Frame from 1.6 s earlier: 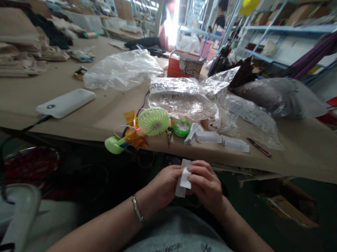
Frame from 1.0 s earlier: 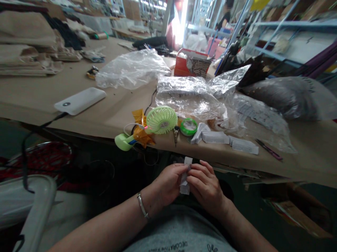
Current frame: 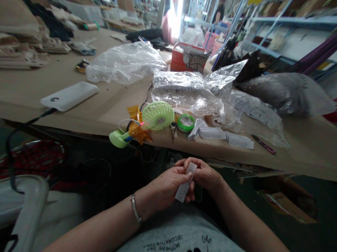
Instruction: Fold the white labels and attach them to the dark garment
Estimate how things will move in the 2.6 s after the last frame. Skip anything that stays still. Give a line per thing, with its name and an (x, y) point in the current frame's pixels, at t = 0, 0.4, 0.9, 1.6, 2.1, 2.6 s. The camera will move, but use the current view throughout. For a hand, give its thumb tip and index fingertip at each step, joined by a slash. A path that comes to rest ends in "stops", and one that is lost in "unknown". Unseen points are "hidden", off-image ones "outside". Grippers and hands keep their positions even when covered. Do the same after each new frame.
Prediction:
white label bundle: (185, 183) (183, 179) (181, 180) (176, 163) (170, 158) (171, 155)
left hand: (195, 173)/(195, 181) (192, 170)/(191, 176) (191, 171)/(191, 176) (183, 162)/(184, 169) (172, 149)/(175, 152) (170, 147)/(174, 151)
right hand: (192, 175)/(186, 169) (192, 168)/(188, 157) (189, 168)/(183, 158) (180, 156)/(182, 160) (175, 148)/(175, 151) (176, 145)/(175, 149)

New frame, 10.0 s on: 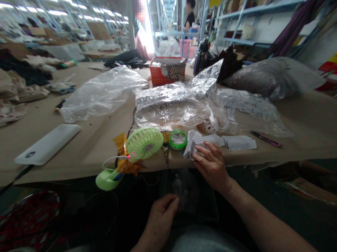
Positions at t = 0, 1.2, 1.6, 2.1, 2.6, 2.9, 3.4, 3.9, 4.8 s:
white label bundle: (193, 150) (192, 186) (193, 189) (191, 195) (189, 198) (193, 198) (186, 197) (186, 203) (185, 215)
white label: hidden (208, 155) (192, 192) hidden hidden hidden hidden hidden hidden
white label: hidden hidden hidden hidden (236, 151) (228, 164) (185, 201) hidden hidden
left hand: (179, 198)/(182, 206) (194, 174)/(198, 173) (195, 177)/(199, 178) (196, 179)/(198, 180) (193, 186)/(194, 184) (196, 183)/(200, 185) (192, 184)/(192, 183) (191, 185)/(194, 186) (193, 197)/(196, 202)
right hand: (195, 160)/(192, 157) (211, 162)/(208, 163) (198, 198)/(196, 203) (214, 186)/(208, 173) (238, 157)/(233, 151) (233, 169)/(226, 167) (192, 205)/(186, 210) (198, 213)/(192, 206) (192, 194)/(183, 177)

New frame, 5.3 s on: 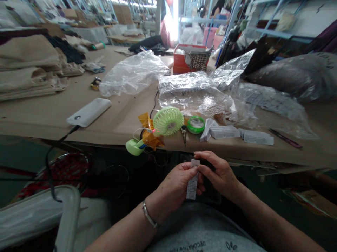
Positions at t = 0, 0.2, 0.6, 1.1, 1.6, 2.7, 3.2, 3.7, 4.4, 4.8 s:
white label bundle: (193, 180) (191, 177) (187, 171) (185, 165) (184, 161) (188, 167) hidden hidden hidden hidden
white label bundle: hidden hidden hidden hidden hidden hidden (208, 137) (205, 158) (203, 166) (205, 166)
white label: hidden hidden hidden hidden hidden hidden hidden hidden (212, 157) (204, 168)
left hand: (201, 167)/(203, 173) (198, 165)/(201, 172) (195, 160)/(196, 168) (187, 155)/(191, 156) (184, 149)/(188, 152) (187, 158)/(191, 157) (195, 164)/(198, 166) (209, 155)/(211, 155) (208, 157)/(211, 157) (214, 157)/(213, 161)
right hand: (200, 166)/(195, 156) (195, 161)/(195, 163) (191, 155)/(192, 157) (189, 151)/(189, 155) (188, 148)/(188, 151) (204, 151)/(200, 151) (210, 145)/(207, 144) (216, 162)/(210, 154) (217, 164)/(213, 164) (208, 175)/(203, 177)

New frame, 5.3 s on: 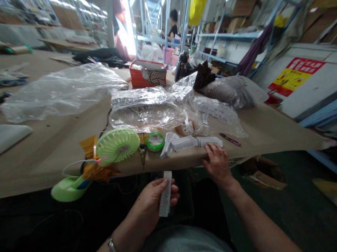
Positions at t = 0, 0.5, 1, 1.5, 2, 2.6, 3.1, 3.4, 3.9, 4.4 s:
white label bundle: (165, 194) (167, 194) (158, 197) (155, 202) (161, 212) (158, 209) (155, 208) (150, 199) (154, 201) (154, 208)
white label: hidden (189, 162) (156, 199) hidden hidden hidden hidden hidden hidden hidden
left hand: (170, 180)/(172, 182) (173, 180)/(175, 182) (163, 185)/(165, 186) (160, 187)/(164, 187) (168, 195)/(172, 202) (165, 193)/(169, 199) (160, 189)/(165, 190) (152, 181)/(156, 179) (158, 187)/(163, 186) (164, 192)/(167, 192)
right hand: (203, 157)/(206, 145) (195, 168)/(189, 167) (161, 207)/(157, 212) (165, 214)/(159, 206) (168, 199)/(160, 192) (164, 193)/(158, 183) (160, 200)/(156, 178) (154, 235)/(155, 189) (157, 226)/(156, 192) (155, 198)/(150, 182)

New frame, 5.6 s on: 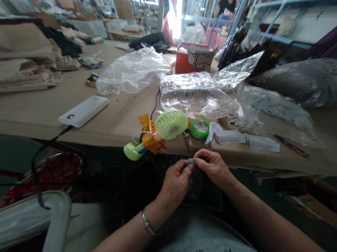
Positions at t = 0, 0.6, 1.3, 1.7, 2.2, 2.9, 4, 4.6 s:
white label: hidden hidden hidden hidden hidden (214, 145) (209, 176) (210, 178)
white label: hidden hidden hidden hidden hidden hidden (217, 164) (208, 180)
left hand: (195, 166)/(198, 168) (186, 157)/(190, 159) (185, 153)/(190, 157) (187, 159)/(191, 163) (186, 166)/(188, 164) (202, 166)/(203, 169) (211, 164)/(215, 165) (215, 169)/(216, 169)
right hand: (194, 160)/(196, 163) (192, 155)/(193, 158) (192, 153)/(192, 156) (195, 160)/(194, 159) (210, 131)/(208, 127) (219, 154)/(215, 155) (224, 172)/(219, 173) (215, 190)/(209, 188)

